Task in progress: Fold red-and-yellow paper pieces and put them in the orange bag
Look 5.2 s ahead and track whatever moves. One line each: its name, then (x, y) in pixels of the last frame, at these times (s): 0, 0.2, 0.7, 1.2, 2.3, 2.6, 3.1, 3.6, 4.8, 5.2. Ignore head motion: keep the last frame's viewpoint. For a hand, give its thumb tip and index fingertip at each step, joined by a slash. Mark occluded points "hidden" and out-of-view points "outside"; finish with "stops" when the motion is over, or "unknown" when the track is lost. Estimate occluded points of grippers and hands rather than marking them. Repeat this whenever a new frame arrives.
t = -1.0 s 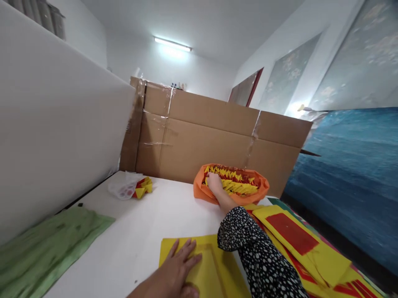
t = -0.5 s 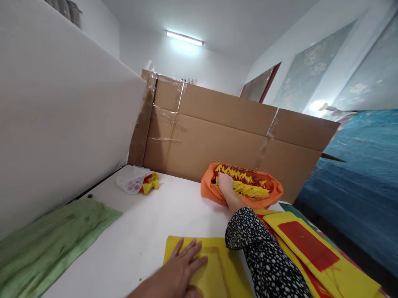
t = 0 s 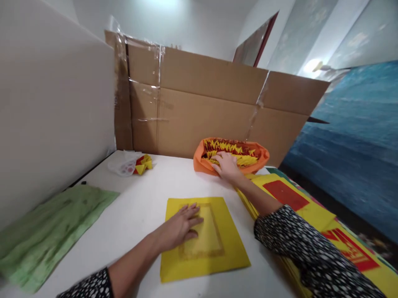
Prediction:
yellow paper sheet with red patch: (201, 233) (201, 233) (202, 230) (206, 236) (204, 232) (203, 232) (202, 229) (200, 232) (208, 234) (212, 232)
left hand: (201, 243)/(205, 222) (212, 286)/(219, 242) (215, 263)/(211, 266) (206, 236)/(212, 226) (209, 241)/(213, 225) (209, 242)/(212, 225) (206, 242)/(213, 225) (200, 266)/(201, 232) (177, 237)/(178, 239) (182, 221)/(183, 214)
right hand: (213, 165)/(212, 161) (232, 215)/(226, 206) (242, 269)/(234, 252) (226, 231)/(231, 236) (220, 213)/(224, 218) (221, 212)/(223, 214) (211, 251)/(203, 229) (208, 269)/(200, 237) (199, 250)/(191, 250) (202, 233)/(198, 219)

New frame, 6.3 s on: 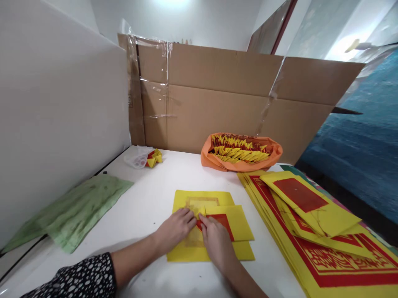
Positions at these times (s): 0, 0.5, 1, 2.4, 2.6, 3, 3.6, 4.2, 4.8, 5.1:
yellow paper sheet with red patch: (218, 224) (217, 223) (219, 223) (211, 217) (215, 216) (214, 210) (217, 211) (218, 212) (220, 214) (217, 212)
left hand: (191, 223)/(196, 223) (199, 247)/(197, 220) (201, 232)/(210, 218) (193, 243)/(208, 222) (191, 223)/(205, 218) (189, 210)/(194, 203) (186, 209)/(197, 199) (190, 224)/(194, 218) (223, 268)/(226, 235) (204, 216)/(213, 198)
right hand: (206, 225)/(199, 216) (210, 230)/(205, 220) (210, 257)/(207, 236) (219, 211)/(211, 197) (207, 237)/(203, 212) (208, 217)/(210, 218) (211, 216)/(203, 213) (212, 233)/(201, 224) (235, 204)/(233, 199) (227, 207)/(228, 207)

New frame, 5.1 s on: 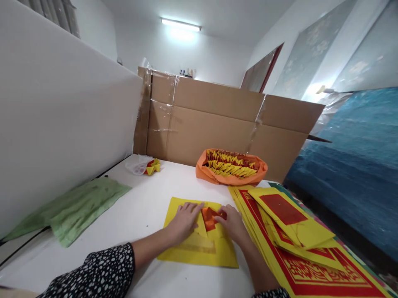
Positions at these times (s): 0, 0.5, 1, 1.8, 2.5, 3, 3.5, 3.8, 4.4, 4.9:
yellow paper sheet with red patch: (208, 219) (198, 226) (197, 218) (198, 220) (197, 221) (197, 220) (210, 207) (198, 225) (195, 215) (196, 216)
left hand: (195, 223)/(205, 206) (190, 233)/(193, 228) (192, 216)/(195, 210) (191, 216)/(195, 220) (189, 218)/(195, 217) (199, 213)/(198, 212) (202, 202)/(201, 205) (194, 221)/(195, 225) (193, 231)/(201, 222) (196, 219)/(190, 220)
right hand: (217, 216)/(218, 217) (210, 230)/(203, 232) (202, 222)/(199, 211) (205, 228)/(202, 219) (197, 243)/(198, 219) (197, 253)/(195, 223) (220, 218)/(219, 202) (208, 241)/(193, 231) (200, 222)/(200, 227) (198, 240)/(193, 227)

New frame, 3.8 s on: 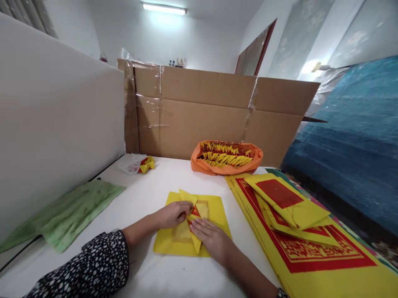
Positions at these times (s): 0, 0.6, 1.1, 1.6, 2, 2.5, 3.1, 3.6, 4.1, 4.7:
yellow paper sheet with red patch: (193, 218) (191, 208) (192, 209) (194, 211) (193, 211) (193, 212) (190, 212) (191, 211) (194, 209) (188, 216)
left hand: (189, 215)/(190, 218) (189, 224)/(197, 215) (192, 213)/(185, 214) (192, 213)/(184, 214) (191, 213)/(185, 213) (184, 210)/(189, 197) (182, 211)/(183, 197) (187, 213)/(192, 202) (189, 212)/(193, 199) (184, 214)/(192, 215)
right hand: (204, 232)/(189, 224) (195, 215)/(196, 219) (194, 233)/(188, 221) (189, 247)/(188, 225) (189, 248)/(188, 226) (194, 231)/(192, 217) (194, 221)/(195, 210) (192, 218)/(193, 219) (189, 215)/(194, 218) (196, 225)/(185, 222)

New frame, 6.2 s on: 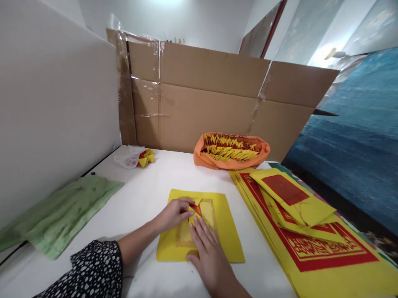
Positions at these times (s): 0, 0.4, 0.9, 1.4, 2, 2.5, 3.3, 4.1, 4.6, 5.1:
yellow paper sheet with red patch: (195, 212) (195, 220) (197, 215) (196, 212) (196, 213) (196, 212) (191, 202) (193, 201) (193, 203) (189, 205)
left hand: (194, 213)/(194, 216) (194, 225)/(200, 220) (194, 216)/(195, 221) (196, 215)/(188, 216) (194, 213)/(190, 216) (192, 213)/(192, 212) (187, 191)/(193, 200) (198, 207)/(202, 208) (185, 200)/(189, 184) (185, 192)/(186, 200)
right hand: (192, 252)/(188, 225) (204, 238)/(191, 233) (197, 219)/(197, 220) (191, 254)/(189, 226) (190, 255)/(189, 227) (189, 255)/(189, 227) (194, 215)/(195, 210) (198, 209)/(201, 204) (195, 210)/(195, 199) (195, 210)/(200, 216)

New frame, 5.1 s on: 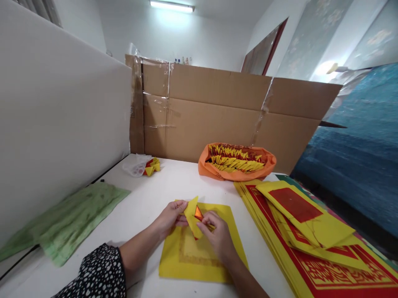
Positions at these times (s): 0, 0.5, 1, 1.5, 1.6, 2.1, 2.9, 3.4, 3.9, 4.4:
yellow paper sheet with red patch: (194, 216) (199, 215) (196, 213) (211, 160) (216, 145) (208, 150) (214, 156) (213, 157) (213, 156) hidden
left hand: (190, 202)/(191, 210) (195, 207)/(199, 207) (196, 211)/(198, 208) (187, 203)/(190, 198) (186, 207)/(191, 206) (193, 165)/(199, 162) (207, 151)/(205, 148) (203, 151)/(205, 145) (207, 153)/(209, 155) (205, 141)/(209, 138)
right hand: (200, 221)/(205, 229) (203, 220)/(205, 226) (205, 217)/(206, 219) (215, 163)/(215, 161) (215, 147)/(215, 146) (208, 149)/(209, 148) (211, 153)/(213, 151) (212, 154)/(213, 150) (212, 154)/(211, 155) (213, 158)/(214, 158)

